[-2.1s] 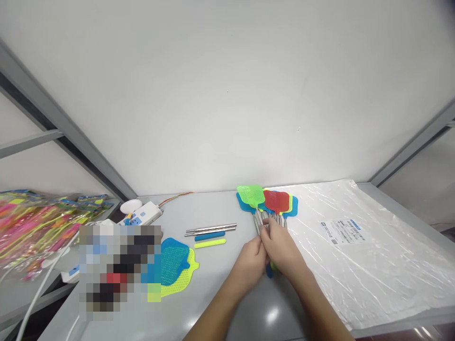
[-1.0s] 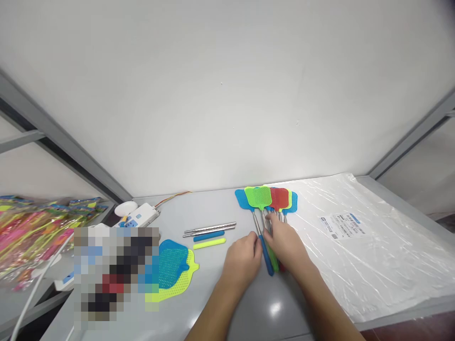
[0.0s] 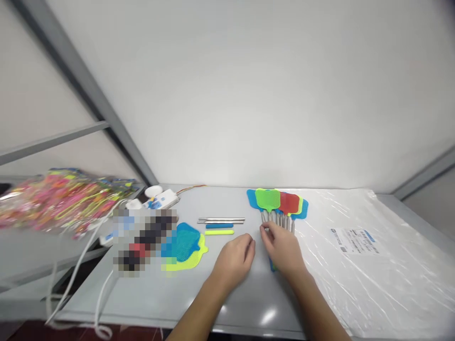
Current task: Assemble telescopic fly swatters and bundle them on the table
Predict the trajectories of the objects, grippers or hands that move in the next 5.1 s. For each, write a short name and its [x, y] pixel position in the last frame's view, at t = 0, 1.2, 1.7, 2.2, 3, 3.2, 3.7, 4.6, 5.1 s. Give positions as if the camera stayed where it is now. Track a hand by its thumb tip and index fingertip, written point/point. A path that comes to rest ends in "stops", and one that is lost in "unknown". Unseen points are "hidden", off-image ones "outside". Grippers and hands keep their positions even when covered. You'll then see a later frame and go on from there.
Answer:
lime yellow swatter head: [191, 254] [179, 255] [190, 249] [190, 246] [220, 255] [224, 262] [208, 274] stops
blue swatter head: [181, 242] [181, 242] [180, 244] [185, 241] [193, 250] [198, 256] [196, 252] [190, 253] [190, 253]
telescopic metal rod: [221, 219] [221, 219] [218, 224] [229, 221] [253, 282] [262, 265] [255, 235] [261, 269] [281, 232]
lime yellow handle grip: [219, 232] [219, 232] [219, 232] [219, 232] [219, 232] [219, 232] [219, 232] [208, 252] [232, 245]
left hand: [251, 243]/[251, 252] [199, 265]/[204, 256] [206, 267]/[208, 249] [208, 266]/[211, 249] [226, 277]/[233, 265] [228, 278]/[235, 260] [200, 270]/[200, 253] [204, 257]/[216, 254] [233, 256]/[233, 245]
right hand: [264, 229]/[261, 231] [218, 224]/[217, 215] [211, 225]/[214, 220] [209, 219]/[207, 218] [240, 286]/[235, 283] [248, 267]/[239, 261] [235, 242]/[235, 241] [227, 282]/[219, 278] [294, 216]/[269, 230]

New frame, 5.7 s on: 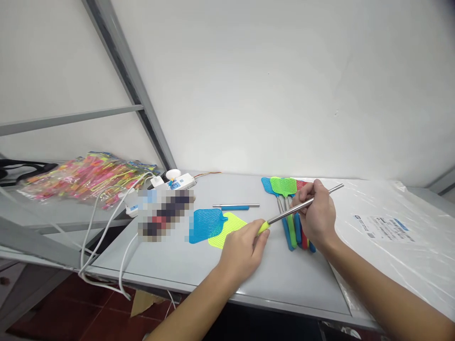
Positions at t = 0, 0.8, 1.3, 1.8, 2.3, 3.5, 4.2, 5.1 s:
lime yellow swatter head: [230, 232] [230, 232] [230, 232] [230, 232] [230, 232] [230, 232] [230, 232] [247, 235]
telescopic metal rod: [304, 205] [301, 205] [286, 214] [282, 209] [282, 207] [274, 213] [252, 201] [220, 213]
lime yellow handle grip: [256, 233] [256, 234] [259, 237] [260, 233] hidden [257, 234] [233, 222] [195, 226]
left hand: [266, 233]/[269, 230] [265, 233]/[265, 237] [269, 236]/[269, 240] [270, 226]/[276, 239] [280, 218]/[279, 235] [240, 247]/[232, 268] [256, 200]/[254, 214] [228, 213]/[224, 223]
right hand: [317, 180]/[304, 198] [309, 183]/[302, 202] [278, 199]/[271, 218] [292, 184]/[280, 206] [285, 179]/[283, 208] [281, 191]/[272, 210] [276, 195]/[268, 201] [245, 246]/[254, 229]

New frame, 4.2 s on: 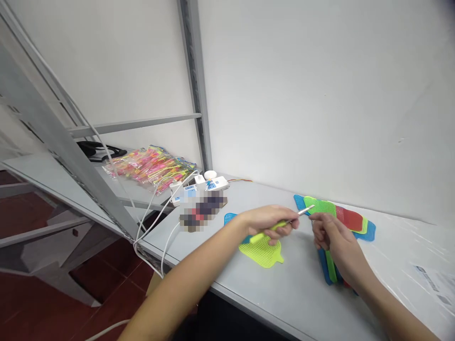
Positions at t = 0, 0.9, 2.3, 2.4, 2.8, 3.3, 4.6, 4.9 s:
lime yellow swatter head: [262, 249] [280, 253] [321, 206] [320, 207] [318, 209] [319, 210] [326, 207] [322, 201]
telescopic metal rod: [296, 216] [256, 220] [290, 238] [290, 238] [287, 238] [284, 234] [287, 233] [283, 229]
lime yellow handle grip: [267, 232] [232, 224] [270, 262] [269, 262] [267, 256] [265, 249] [262, 244] [259, 244]
left hand: [302, 217]/[297, 230] [263, 222]/[258, 231] [299, 226]/[309, 242] [299, 227]/[309, 243] [296, 227]/[293, 243] [294, 225]/[286, 238] [293, 223]/[289, 240] [293, 218]/[288, 235]
right hand: [322, 216]/[309, 220] [277, 260]/[286, 245] [329, 206]/[324, 213] [327, 207]/[322, 212] [323, 209]/[320, 217] [322, 211]/[319, 219] [325, 211]/[319, 216] [324, 208]/[321, 219]

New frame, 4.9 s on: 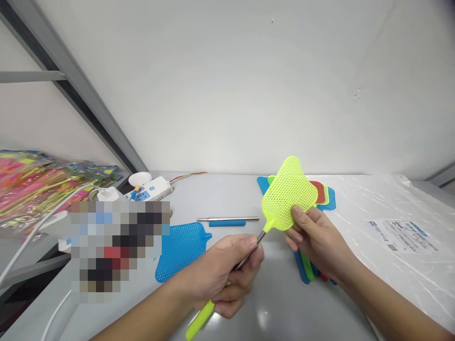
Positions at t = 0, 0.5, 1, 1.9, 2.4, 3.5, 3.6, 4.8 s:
lime yellow swatter head: [289, 194] [295, 210] [297, 211] [298, 238] [288, 225] [305, 208] [305, 208] [294, 214]
telescopic metal rod: [244, 259] [248, 261] [246, 261] [247, 260] [240, 244] [255, 266] [254, 266] [247, 271]
lime yellow handle grip: [203, 317] [211, 302] [211, 305] [218, 318] [234, 307] [221, 316] [218, 318] [210, 323]
left hand: [255, 235]/[252, 266] [261, 244]/[267, 267] [263, 244]/[263, 269] [264, 237]/[274, 250] [261, 232]/[252, 240] [268, 247]/[280, 262] [267, 246]/[280, 266] [265, 241]/[271, 267]
right hand: [293, 206]/[291, 221] [295, 202]/[294, 214] [292, 208]/[289, 215] [302, 247]/[294, 244] [275, 227]/[269, 218] [293, 211]/[292, 215] [293, 212]/[293, 217] [280, 218]/[283, 227]

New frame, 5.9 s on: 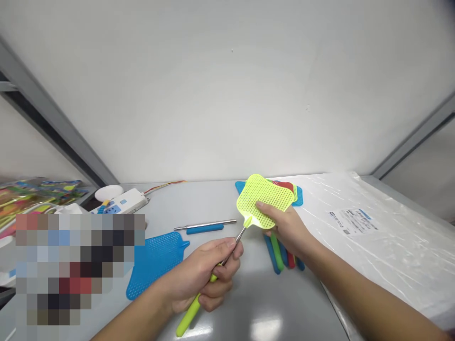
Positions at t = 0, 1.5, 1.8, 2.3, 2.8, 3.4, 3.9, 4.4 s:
lime yellow swatter head: [264, 202] [331, 143] [328, 141] [343, 136] [395, 111] [382, 116] [384, 109] [426, 95]
telescopic metal rod: [227, 256] [261, 218] [260, 219] [268, 211] [281, 204] [277, 203] [279, 200] [299, 190]
lime yellow handle grip: [193, 310] [170, 322] [166, 324] [180, 303] [172, 307] [169, 305] [173, 299] [165, 297]
left hand: [234, 238]/[233, 260] [232, 244]/[225, 273] [232, 249]/[224, 277] [235, 236]/[225, 264] [231, 241]/[218, 268] [226, 243]/[216, 270] [227, 240]/[216, 265] [225, 244]/[212, 270]
right hand: [259, 198]/[258, 203] [262, 209]/[258, 222] [262, 210]/[257, 215] [257, 211]/[254, 226] [294, 178]/[287, 194] [272, 197]/[263, 209] [280, 188]/[272, 202] [321, 165]/[307, 177]

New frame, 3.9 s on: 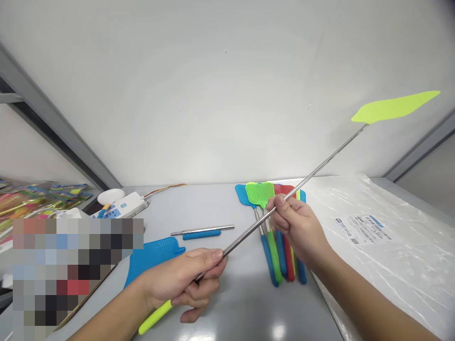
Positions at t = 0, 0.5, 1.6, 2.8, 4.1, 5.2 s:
lime yellow swatter head: [393, 108] [446, 89] hidden outside [432, 189] [385, 198]
telescopic metal rod: [276, 208] [297, 198] [320, 191] [286, 224] [259, 205] [279, 217]
lime yellow handle grip: [158, 314] [150, 312] [206, 266] hidden [107, 217] [199, 234]
right hand: [276, 195]/[268, 210] [322, 171]/[307, 183] [297, 191]/[288, 205] [270, 208]/[257, 220] [364, 184]/[349, 176] [297, 194]/[274, 198]

